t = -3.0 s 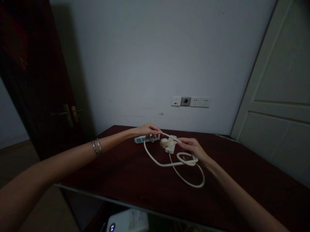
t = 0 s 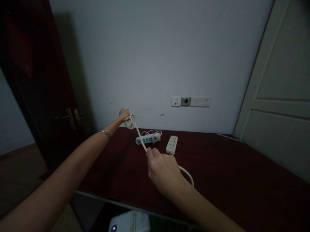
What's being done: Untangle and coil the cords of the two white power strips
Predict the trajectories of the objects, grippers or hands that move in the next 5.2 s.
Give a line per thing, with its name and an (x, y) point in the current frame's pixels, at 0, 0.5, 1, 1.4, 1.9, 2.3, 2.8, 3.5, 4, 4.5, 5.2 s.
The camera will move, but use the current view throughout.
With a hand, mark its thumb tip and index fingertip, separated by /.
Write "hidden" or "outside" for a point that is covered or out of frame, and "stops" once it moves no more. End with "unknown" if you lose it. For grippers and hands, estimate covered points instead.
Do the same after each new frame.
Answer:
white power strip with thick cream cord: (171, 145) (171, 145) (170, 145) (170, 142) (170, 136) (170, 135) (170, 137) stops
right hand: (152, 160)/(149, 155) (167, 200)/(154, 181) (197, 174)/(197, 175) (192, 110)/(191, 115) (172, 111)/(172, 118) (167, 117)/(165, 120) (165, 124)/(164, 123) (182, 112)/(182, 116) (172, 117)/(173, 123) (169, 127)/(171, 132) (169, 120)/(168, 120)

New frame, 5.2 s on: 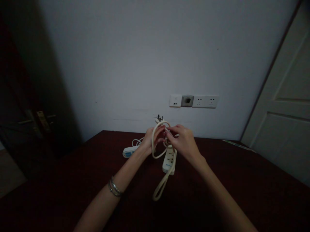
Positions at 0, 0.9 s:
left hand: (166, 128)/(165, 128) (174, 137)/(173, 138)
right hand: (168, 131)/(165, 131) (170, 133)/(171, 147)

